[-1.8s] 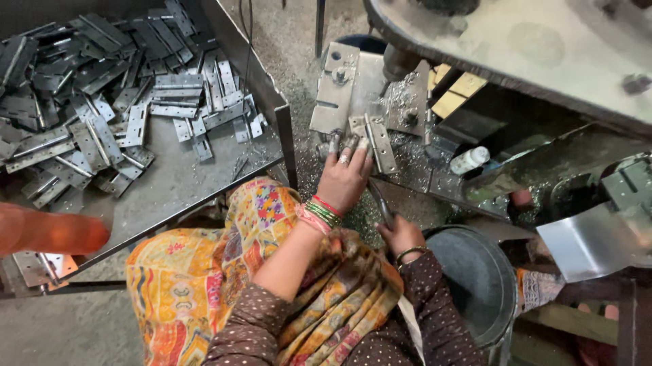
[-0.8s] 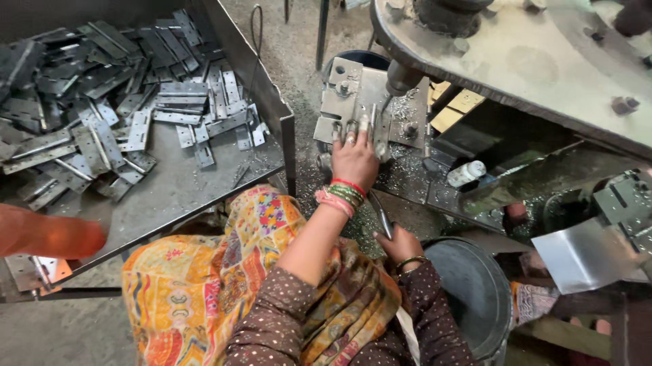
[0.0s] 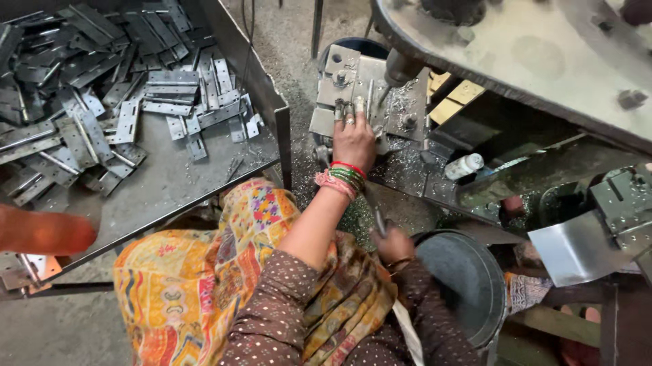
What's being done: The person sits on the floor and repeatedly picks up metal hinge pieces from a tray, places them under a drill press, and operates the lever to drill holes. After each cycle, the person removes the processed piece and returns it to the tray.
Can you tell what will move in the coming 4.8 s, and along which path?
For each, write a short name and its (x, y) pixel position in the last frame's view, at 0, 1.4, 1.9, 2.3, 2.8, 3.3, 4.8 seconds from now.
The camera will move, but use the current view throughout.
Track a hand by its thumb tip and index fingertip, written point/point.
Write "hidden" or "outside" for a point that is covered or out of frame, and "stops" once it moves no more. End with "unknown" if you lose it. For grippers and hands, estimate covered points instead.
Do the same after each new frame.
steel butt hinge: (370, 105) (373, 78) (371, 80) (372, 80) (371, 79) (370, 71) (370, 71)
steel butt hinge: (171, 82) (171, 82) (171, 82) (171, 82) (171, 82) (171, 82) (184, 136)
metal drill press lever: (378, 218) (373, 218) (380, 211) (371, 218) (371, 216) (386, 206) (394, 203)
left hand: (364, 132)/(362, 126) (361, 133)/(362, 110) (364, 112)/(363, 106) (362, 117)/(360, 116) (361, 112)/(359, 110) (279, 135)/(273, 110) (171, 153)/(170, 143)
right hand: (371, 231)/(384, 230) (367, 235)/(378, 228) (374, 228)/(391, 232) (366, 236)/(377, 227) (363, 230)/(374, 227) (380, 226)/(395, 233) (386, 224)/(403, 229)

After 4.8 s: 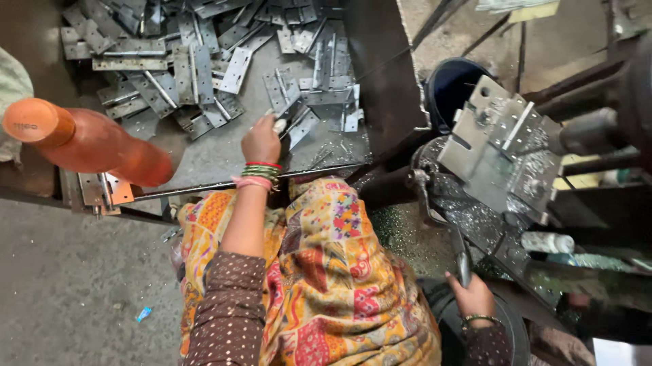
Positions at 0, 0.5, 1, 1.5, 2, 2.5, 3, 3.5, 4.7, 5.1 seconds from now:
steel butt hinge: (288, 114) (444, 133) (486, 186) (504, 185) (502, 187) (503, 166) (508, 158) (517, 153) (511, 214) (483, 172)
metal drill press lever: (461, 256) (444, 258) (443, 257) (447, 260) (426, 261) (438, 264) (440, 259) (439, 264) (447, 263) (446, 262)
left hand: (271, 126)/(273, 116) (413, 165)/(414, 149) (459, 203)/(468, 165) (482, 205)/(480, 190) (476, 209)/(474, 197) (480, 192)/(475, 187) (481, 189)/(480, 184) (488, 184)/(486, 177) (501, 228)/(510, 220) (488, 195)/(497, 167)
right hand: (448, 274)/(460, 284) (433, 273)/(447, 280) (430, 274)/(445, 283) (435, 274)/(450, 279) (418, 274)/(429, 266) (427, 276)/(436, 276) (429, 277)/(439, 283) (427, 275)/(439, 279) (435, 279)/(446, 283) (435, 277)/(446, 284)

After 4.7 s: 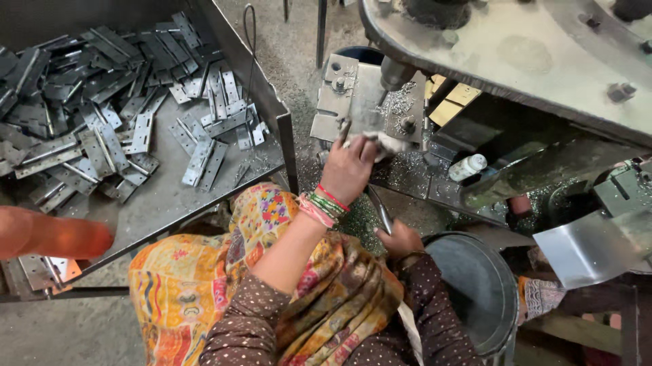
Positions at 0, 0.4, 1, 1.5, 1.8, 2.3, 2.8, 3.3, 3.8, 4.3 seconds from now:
steel butt hinge: (369, 140) (347, 119) (369, 120) (367, 114) (369, 106) (372, 94) (372, 90) (374, 83) (374, 75) (374, 75)
steel butt hinge: (204, 164) (204, 164) (204, 164) (204, 164) (204, 164) (204, 164) (204, 164) (204, 164) (204, 164) (189, 162)
metal drill press lever: (382, 212) (383, 213) (383, 215) (383, 217) (373, 217) (386, 219) (388, 216) (385, 220) (378, 220) (400, 205)
left hand: (370, 156)/(372, 146) (361, 136)/(355, 111) (366, 144)/(362, 139) (359, 145)/(358, 139) (365, 133)/(363, 130) (367, 126)/(367, 122) (365, 128)/(365, 126) (365, 120)/(365, 121) (350, 131)/(353, 121) (214, 160)/(189, 143)
right hand: (376, 230)/(391, 231) (377, 229)/(392, 232) (374, 229)/(387, 228) (376, 230)/(388, 230) (369, 233)/(382, 223) (378, 230)/(391, 230) (379, 235)/(393, 237) (376, 231)/(390, 234) (368, 229)/(381, 223) (394, 224)/(408, 232)

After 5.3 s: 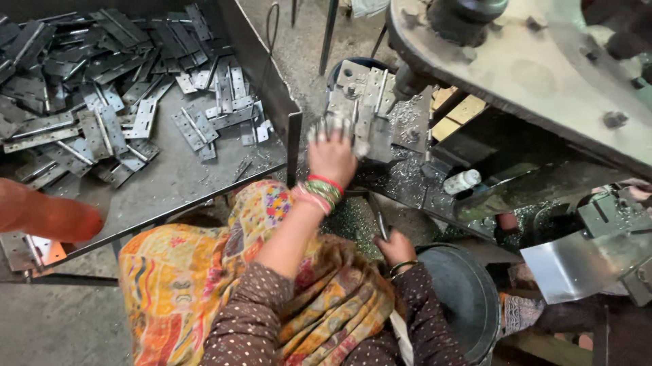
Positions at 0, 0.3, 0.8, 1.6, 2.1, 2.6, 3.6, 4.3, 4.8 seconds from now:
steel butt hinge: (351, 125) (372, 141) (378, 130) (375, 130) (374, 129) (375, 130) (375, 115) (380, 102) (381, 88)
metal drill press lever: (381, 221) (379, 220) (375, 224) (373, 226) (375, 226) (377, 220) (370, 227) (377, 228) (367, 226)
left hand: (349, 149)/(343, 137) (370, 173)/(366, 161) (372, 150)/(369, 144) (370, 160)/(367, 151) (369, 154)/(367, 151) (367, 155)/(366, 151) (369, 147)/(365, 144) (369, 134)/(368, 132) (369, 116)/(368, 118)
right hand: (372, 235)/(387, 243) (370, 235)/(387, 244) (370, 237)/(380, 240) (366, 240)/(375, 234) (367, 237)/(376, 236) (367, 233)/(384, 234) (364, 235)/(376, 228) (366, 235)/(381, 234) (359, 236)/(370, 232)

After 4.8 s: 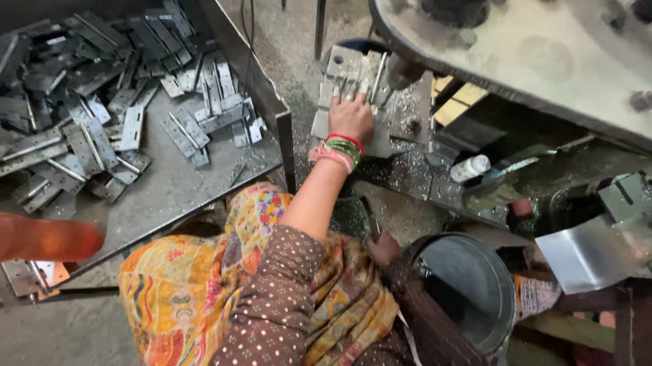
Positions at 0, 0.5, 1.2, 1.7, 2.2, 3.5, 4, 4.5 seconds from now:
steel butt hinge: (376, 78) (370, 151) (336, 128) hidden hidden hidden hidden hidden
metal drill press lever: (372, 222) (383, 213) (382, 215) (384, 215) (391, 220) hidden hidden hidden
left hand: (365, 109)/(364, 111) (362, 183)/(363, 166) (352, 135)/(352, 123) (369, 151)/(374, 132) (229, 167)/(221, 153) (169, 229)/(159, 221) unknown
right hand: (364, 233)/(376, 227) (374, 232)/(393, 235) (377, 231)/(392, 233) (376, 231)/(393, 234) (384, 234)/(401, 236) (301, 177)/(313, 168) (313, 178)/(322, 172) (318, 189)/(324, 186)

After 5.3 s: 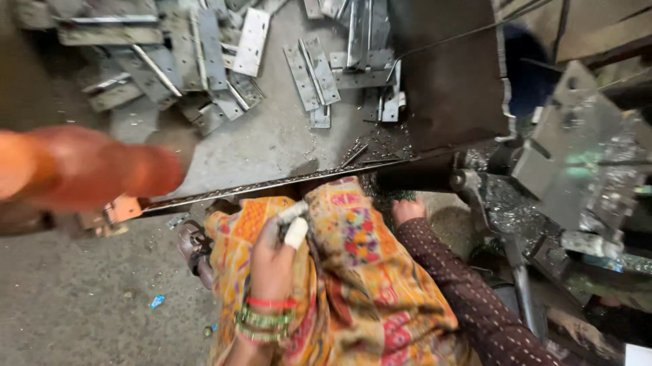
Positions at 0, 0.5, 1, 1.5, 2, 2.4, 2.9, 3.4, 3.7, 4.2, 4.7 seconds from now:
steel butt hinge: hidden (495, 360) outside (558, 339) (578, 226) (575, 203) (578, 205) (582, 180) (587, 176) (609, 167) (638, 159)
metal drill press lever: (521, 288) (521, 288) (521, 288) (521, 288) (515, 294) (495, 267) (465, 265) (467, 266) (479, 261) (475, 267) (462, 259)
left hand: (300, 230)/(300, 212) (395, 338)/(406, 308) outside outside/(541, 349) (554, 254)/(568, 224) (551, 234)/(542, 219) (551, 229)/(544, 217) (551, 211)/(544, 204) (552, 205)/(547, 196) (562, 206)/(558, 194) (570, 206)/(570, 194)
right hand: (393, 202)/(397, 206) outside outside (533, 361)/(550, 345) (499, 316)/(533, 298) (481, 283)/(500, 288) (457, 275)/(469, 271) (458, 276)/(474, 269) (464, 278)/(476, 278) (464, 279)/(477, 271) (451, 273)/(464, 262)

